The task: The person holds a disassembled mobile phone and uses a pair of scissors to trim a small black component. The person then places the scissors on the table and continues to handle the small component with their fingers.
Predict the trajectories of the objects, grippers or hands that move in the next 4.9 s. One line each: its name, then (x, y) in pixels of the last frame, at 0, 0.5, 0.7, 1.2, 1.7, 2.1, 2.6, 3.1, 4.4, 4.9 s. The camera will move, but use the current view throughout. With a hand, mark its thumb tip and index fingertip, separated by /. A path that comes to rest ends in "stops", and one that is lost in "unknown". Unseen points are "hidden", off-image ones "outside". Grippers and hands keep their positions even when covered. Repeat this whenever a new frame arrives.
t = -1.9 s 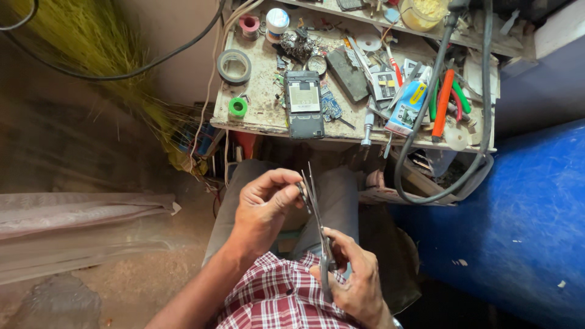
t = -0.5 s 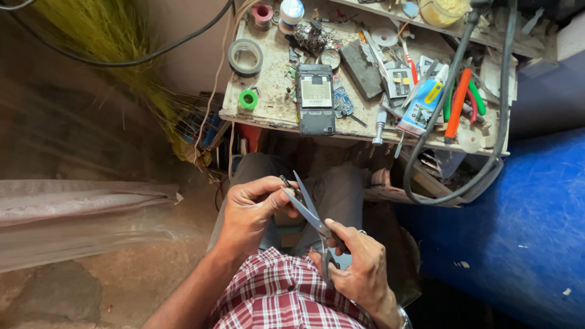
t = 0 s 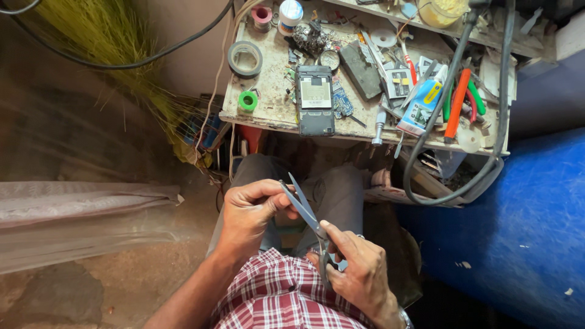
metal scissors with black handles: (319, 232) (317, 235) (315, 235) (314, 235) (319, 232) (318, 228) (316, 225) (312, 223) (298, 221) (301, 216)
small black phone component: (288, 188) (289, 188) (288, 187) (289, 190) (292, 189) (291, 188) (290, 184) (286, 182) (279, 196) (284, 203)
left hand: (288, 198)/(292, 195) (288, 198)/(290, 194) (286, 197)/(289, 190) (284, 197)/(288, 191) (289, 200)/(293, 193) (290, 197)/(293, 191) (290, 194)/(293, 191) (285, 192)/(289, 185) (278, 207)/(280, 201) (281, 209)/(281, 204)
right hand: (309, 258)/(325, 219) (307, 259)/(323, 222) (307, 257)/(323, 222) (303, 262)/(320, 224) (307, 252)/(325, 215) (309, 248)/(326, 213) (308, 244)/(326, 209) (306, 242)/(323, 209) (288, 246)/(304, 205) (292, 243)/(306, 208)

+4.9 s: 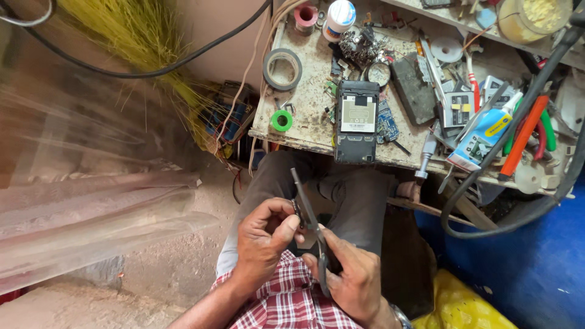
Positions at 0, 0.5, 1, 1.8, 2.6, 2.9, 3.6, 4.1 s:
metal scissors with black handles: (316, 230) (334, 232) (332, 247) (328, 254) (322, 256) (321, 258) (317, 262) (316, 262)
small black phone component: (298, 213) (299, 221) (283, 236) (278, 242) (278, 224) (280, 224) (273, 230) (272, 229)
left hand: (294, 220)/(294, 213) (293, 232)/(292, 225) (285, 239)/(284, 233) (278, 246)/(280, 240) (270, 231)/(274, 219) (269, 229)/(273, 218) (269, 234)/(270, 227) (265, 235)/(267, 226)
right hand: (306, 258)/(322, 223) (322, 263)/(336, 218) (323, 266)/(333, 229) (316, 277)/(332, 235) (314, 280)/(329, 241) (314, 284)/(327, 243) (311, 289)/(323, 249) (310, 287)/(324, 248)

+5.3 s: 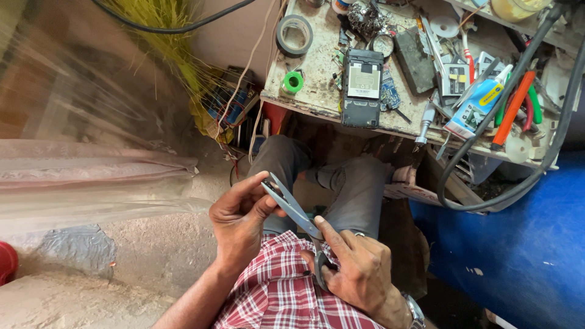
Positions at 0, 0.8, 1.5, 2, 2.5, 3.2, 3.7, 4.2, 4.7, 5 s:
left hand: (272, 201)/(265, 176) (274, 202)/(267, 176) (276, 202)/(269, 179) (273, 203)/(258, 175) (278, 203)/(273, 189) (277, 202)/(271, 185) (276, 201)/(271, 180) (281, 203)/(274, 184) (278, 200)/(270, 178) (278, 200)/(271, 179)
right hand: (302, 256)/(322, 216) (302, 259)/(322, 218) (301, 258)/(320, 219) (300, 254)/(319, 219) (300, 252)/(317, 217) (300, 250)/(316, 215) (298, 255)/(317, 213) (295, 247)/(313, 210) stops

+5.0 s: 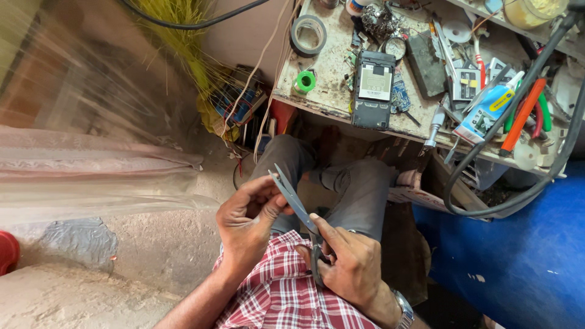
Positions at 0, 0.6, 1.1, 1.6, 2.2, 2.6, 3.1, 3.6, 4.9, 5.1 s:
metal scissors with black handles: (309, 225) (318, 219) (323, 221) (324, 224) (324, 221) (333, 227) (328, 226) (339, 172) (327, 183) (316, 209)
small black phone component: (281, 186) (281, 192) (279, 201) (280, 200) (277, 198) (275, 193) (270, 199) (294, 197) (290, 194) (286, 192)
left hand: (283, 199)/(277, 178) (277, 200)/(274, 177) (276, 207)/(280, 193) (274, 207)/(279, 195) (271, 208)/(276, 192) (269, 201)/(275, 180) (264, 189)/(270, 182) (277, 196)/(278, 190) (279, 201)/(282, 188) (273, 199)/(278, 186)
right hand: (298, 249)/(316, 212) (301, 247)/(322, 211) (314, 239)/(331, 205) (315, 240)/(334, 208) (315, 243)/(333, 211) (319, 263)/(322, 223) (312, 261)/(318, 223) (308, 209)/(318, 177) (302, 215)/(314, 183) (309, 227)/(325, 191)

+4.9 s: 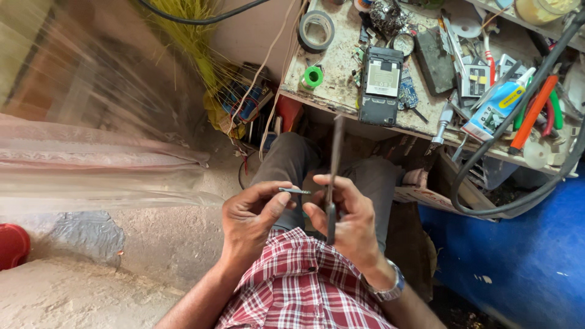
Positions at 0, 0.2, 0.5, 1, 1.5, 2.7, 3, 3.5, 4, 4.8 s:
metal scissors with black handles: (333, 180) (321, 206) (329, 208) (324, 214) (318, 203) (302, 216) (300, 216) (298, 217) stops
small black phone component: (294, 191) (291, 188) (287, 190) (282, 189) (274, 184) (258, 179) (259, 179) (259, 180) (262, 181) (265, 181)
left hand: (284, 197)/(287, 185) (278, 195)/(282, 182) (278, 197)/(282, 185) (276, 197)/(281, 189) (276, 207)/(276, 199) (252, 187)/(260, 179) (254, 188)/(257, 177) (260, 191)/(258, 179) (265, 192)/(264, 181) (268, 192)/(263, 170)
right hand: (306, 212)/(319, 180) (314, 224)/(330, 188) (330, 221)/(341, 190) (321, 233)/(330, 197) (318, 223)/(328, 187) (306, 251)/(308, 203) (304, 250)/(306, 205) (307, 249)/(306, 205) (302, 252)/(308, 209) (298, 253)/(305, 211)

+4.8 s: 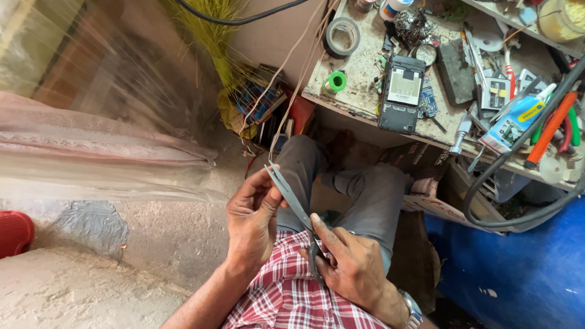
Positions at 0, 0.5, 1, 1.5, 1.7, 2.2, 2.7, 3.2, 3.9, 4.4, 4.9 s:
metal scissors with black handles: (306, 223) (306, 223) (305, 223) (305, 223) (305, 223) (305, 223) (305, 222) (318, 218) (316, 227) stops
left hand: (279, 192)/(275, 170) (278, 193)/(274, 179) (279, 194)/(275, 178) (278, 195)/(275, 179) (279, 195)/(275, 178) (277, 194)/(274, 176) (275, 192)/(273, 175) (275, 191)/(275, 177) (275, 191)/(279, 176) (280, 196)/(281, 183) (282, 199)/(282, 186)
right hand: (304, 255)/(314, 213) (303, 256)/(315, 213) (303, 255)/(314, 214) (305, 253)/(317, 215) (305, 253)/(317, 216) (305, 253)/(316, 215) (308, 253)/(314, 214) (308, 250)/(319, 213) (308, 259)/(320, 216) (314, 254)/(325, 212) (324, 256)/(324, 213)

